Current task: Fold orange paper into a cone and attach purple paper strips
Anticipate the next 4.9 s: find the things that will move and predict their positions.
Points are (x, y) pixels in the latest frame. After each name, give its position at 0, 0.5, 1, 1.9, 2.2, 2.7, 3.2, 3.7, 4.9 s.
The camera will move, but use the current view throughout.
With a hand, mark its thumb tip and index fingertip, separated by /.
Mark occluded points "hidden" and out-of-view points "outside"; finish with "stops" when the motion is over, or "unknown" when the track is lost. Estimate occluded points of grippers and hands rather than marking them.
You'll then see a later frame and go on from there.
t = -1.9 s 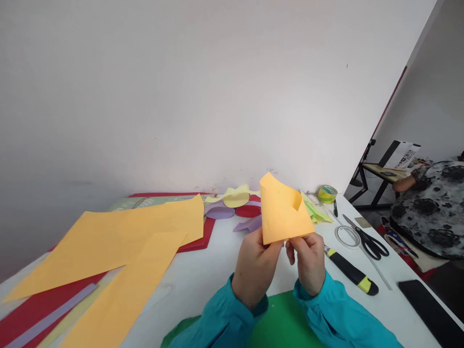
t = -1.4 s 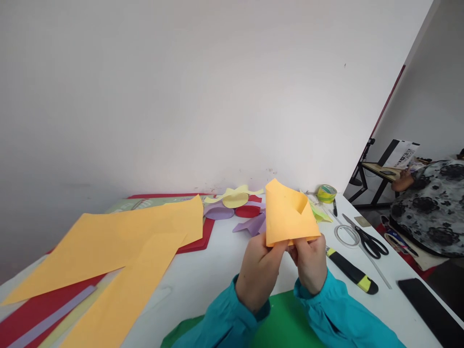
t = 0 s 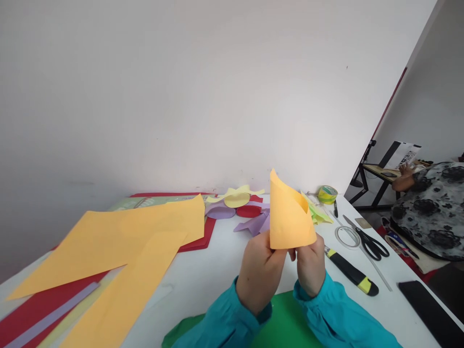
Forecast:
folded orange paper: (289, 218) (284, 217) (286, 214) (284, 213) (282, 208) (287, 209) (290, 209) (292, 211) (292, 204)

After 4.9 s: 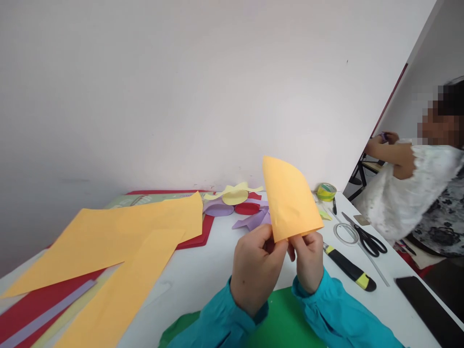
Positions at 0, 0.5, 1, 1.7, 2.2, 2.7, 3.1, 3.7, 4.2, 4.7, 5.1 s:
left hand: (279, 237)/(278, 252) (279, 239)/(282, 252) (281, 238)/(285, 250) (281, 238)/(284, 251) (284, 237)/(286, 253) (280, 236)/(284, 250) (276, 238)/(281, 253) (273, 236)/(277, 246) (283, 234)/(280, 248) (285, 231)/(282, 239) (280, 236)/(277, 243)
right hand: (289, 230)/(288, 254) (287, 230)/(287, 256) (286, 231)/(288, 252) (287, 234)/(292, 259) (289, 228)/(291, 250) (288, 231)/(289, 255) (290, 233)/(289, 256) (295, 229)/(284, 253) (295, 227)/(285, 253) (292, 229)/(290, 258) (289, 232)/(290, 264)

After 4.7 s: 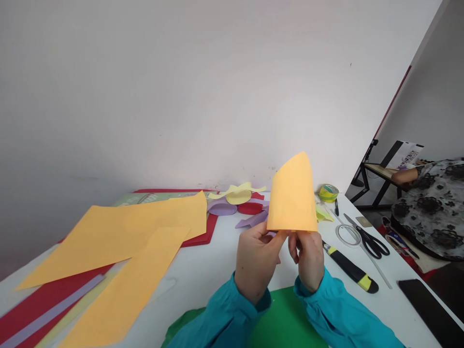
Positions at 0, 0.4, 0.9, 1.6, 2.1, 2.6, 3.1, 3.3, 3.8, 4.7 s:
folded orange paper: (293, 195) (285, 200) (284, 201) (287, 199) (287, 202) (279, 204) (279, 206) (279, 205) (278, 207) (279, 213)
left hand: (289, 230)/(286, 238) (284, 235)/(281, 241) (276, 236)/(276, 247) (265, 222)/(268, 240) (255, 224)/(257, 237) (246, 224)/(251, 239) (252, 224)/(252, 240) (262, 224)/(254, 241) (267, 224)/(256, 241) (263, 227)/(262, 239)
right hand: (296, 228)/(294, 257) (293, 231)/(294, 262) (293, 232)/(291, 261) (298, 229)/(295, 245) (293, 231)/(290, 249) (288, 233)/(285, 251) (290, 234)/(286, 251) (289, 234)/(286, 250) (286, 231)/(285, 249) (286, 237)/(287, 256)

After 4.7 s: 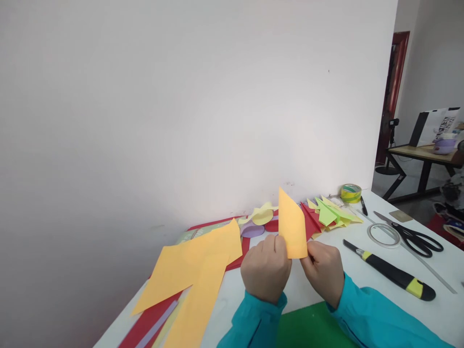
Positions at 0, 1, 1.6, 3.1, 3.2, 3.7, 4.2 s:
folded orange paper: (291, 226) (289, 225) (291, 222) (285, 246) stops
left hand: (278, 243)/(280, 253) (267, 242)/(275, 253) (264, 241)/(268, 248) (290, 261)/(293, 276) (289, 262)/(292, 275) (288, 263)/(292, 280) (289, 263)/(290, 277)

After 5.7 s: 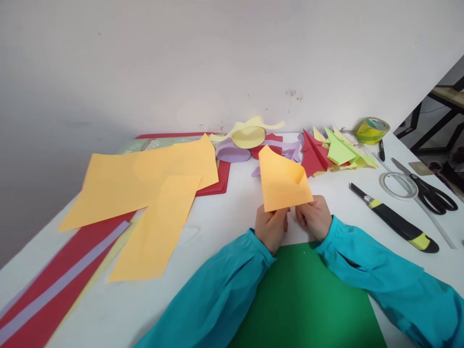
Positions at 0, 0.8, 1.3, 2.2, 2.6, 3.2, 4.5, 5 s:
folded orange paper: (283, 182) (281, 182) (283, 186) (285, 182) (289, 178) (292, 174) (292, 168) (294, 166)
left hand: (287, 203)/(286, 222) (286, 202)/(287, 218) (288, 205)/(291, 218) (285, 205)/(287, 217) (290, 203)/(290, 212) (289, 205)/(290, 214) (290, 207)/(291, 215) (288, 207)/(289, 218)

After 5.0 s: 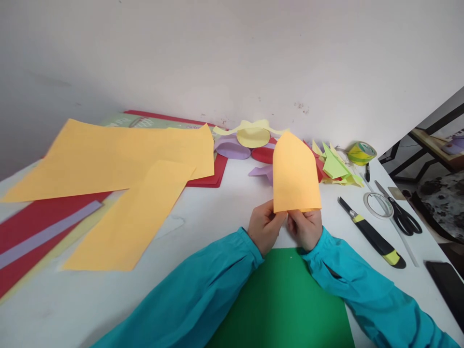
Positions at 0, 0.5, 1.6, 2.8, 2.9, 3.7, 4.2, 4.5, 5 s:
folded orange paper: (295, 174) (297, 177) (291, 181) (289, 178) (288, 179) (284, 182) (287, 182) stops
left hand: (284, 212)/(284, 222) (285, 211)/(286, 224) (281, 217)/(285, 225) (278, 215)/(280, 228) (280, 215)/(281, 231) (280, 213)/(279, 230) (284, 213)/(282, 228) (284, 210)/(283, 222) (284, 212)/(284, 222)

